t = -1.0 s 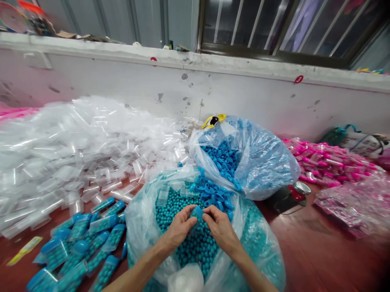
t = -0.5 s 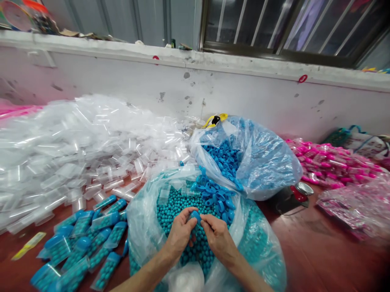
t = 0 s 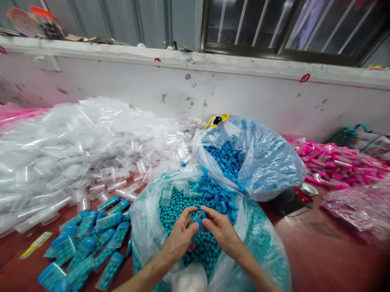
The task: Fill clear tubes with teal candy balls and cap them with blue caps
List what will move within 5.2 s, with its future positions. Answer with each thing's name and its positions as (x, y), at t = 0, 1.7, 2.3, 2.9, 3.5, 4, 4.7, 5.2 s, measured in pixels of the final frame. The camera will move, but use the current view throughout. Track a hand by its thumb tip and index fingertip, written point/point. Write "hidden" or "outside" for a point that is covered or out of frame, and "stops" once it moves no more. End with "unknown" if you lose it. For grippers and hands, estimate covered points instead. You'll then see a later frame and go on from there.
clear tube of teal candy balls: (196, 229) hidden (92, 248) stops
blue cap: (197, 218) hidden (106, 236) stops
clear tube of teal candy balls: hidden hidden (184, 191) (188, 214) (178, 194) (187, 220) (199, 213) (192, 215)
clear tube of teal candy balls: hidden (190, 192) (190, 191) (195, 213) (196, 217) (179, 209) stops
right hand: (201, 221)/(197, 206) (194, 245)/(189, 225) (191, 196)/(190, 197) (197, 219)/(195, 221) (200, 220)/(199, 220) (215, 206)/(210, 204) (212, 206)/(208, 197) (207, 214)/(200, 209)

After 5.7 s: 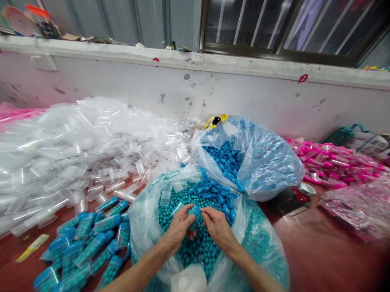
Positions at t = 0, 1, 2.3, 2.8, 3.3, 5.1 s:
clear tube of teal candy balls: (178, 209) (178, 209) (178, 209) (188, 213) (203, 211) (194, 215)
left hand: (198, 215)/(196, 206) (198, 218)/(196, 205) (152, 213)/(165, 204) (187, 221)/(193, 223) (210, 211)/(212, 212) (198, 220)/(200, 220)
right hand: (203, 212)/(197, 215) (193, 232)/(194, 205) (209, 215)/(202, 213) (221, 214)/(216, 217) (216, 210)/(211, 202) (214, 208)/(208, 202)

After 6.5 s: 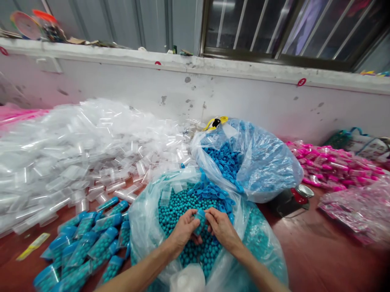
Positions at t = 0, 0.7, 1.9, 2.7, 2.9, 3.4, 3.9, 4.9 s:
clear tube of teal candy balls: (198, 226) (194, 231) (186, 225) hidden hidden hidden hidden hidden
blue cap: (200, 215) (197, 221) (188, 215) hidden hidden hidden hidden hidden
clear tube of teal candy balls: hidden hidden hidden (166, 197) (172, 204) (190, 224) (184, 216) (202, 234)
clear tube: hidden hidden hidden hidden hidden (191, 224) (192, 217) (181, 209)
left hand: (203, 219)/(202, 215) (199, 223)/(199, 216) (184, 222)/(187, 212) (164, 215)/(172, 199) (174, 217)/(182, 204) (189, 230)/(187, 231) (183, 221)/(184, 220) (200, 240)/(202, 240)
right hand: (205, 213)/(201, 218) (206, 227)/(199, 221) (192, 246)/(193, 211) (170, 200)/(166, 198) (188, 211)/(184, 215) (198, 224)/(200, 229) (202, 216)/(204, 218) (219, 231)/(218, 232)

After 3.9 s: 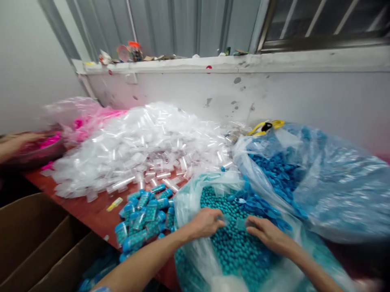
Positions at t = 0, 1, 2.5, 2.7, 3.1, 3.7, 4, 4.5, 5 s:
clear tube of teal candy balls: (225, 220) (243, 246) (235, 225) (236, 231) (236, 235) (238, 236) (240, 240) (238, 240) (231, 234)
blue cap: hidden hidden (248, 215) (241, 224) (242, 226) (245, 230) (246, 232) (244, 232) (235, 225)
clear tube: (241, 224) (222, 212) stops
left hand: (224, 224)/(224, 223) (241, 251)/(243, 252) (241, 229)/(238, 226) (242, 229)/(239, 226) (242, 233)/(241, 221) (242, 236)/(240, 217) (245, 239)/(245, 222) (243, 237)/(242, 221) (238, 226)/(237, 219)
right hand: (246, 226)/(248, 230) (265, 251)/(263, 252) (251, 221)/(245, 218) (248, 223)/(249, 235) (249, 220)/(249, 223) (250, 227)/(253, 234) (252, 230)/(251, 236) (249, 229)/(250, 238) (251, 224)/(247, 220)

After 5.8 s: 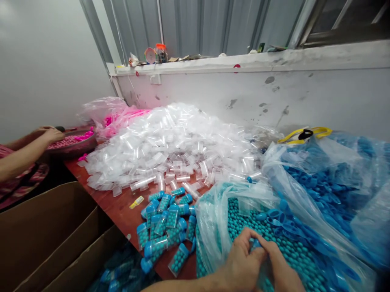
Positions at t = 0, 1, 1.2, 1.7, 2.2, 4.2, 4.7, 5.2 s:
clear tube of teal candy balls: (254, 247) (213, 230) (159, 204) (152, 207) hidden hidden hidden hidden
blue cap: (255, 243) (214, 224) (165, 196) (153, 201) hidden hidden hidden hidden
left hand: (265, 250)/(265, 246) (217, 228)/(220, 220) (165, 200)/(165, 191) (161, 209)/(161, 203) (164, 211)/(166, 207) unknown
right hand: (255, 277)/(251, 235) (220, 261)/(214, 217) (197, 214)/(188, 208) (172, 196)/(170, 198) (173, 199)/(172, 201) unknown

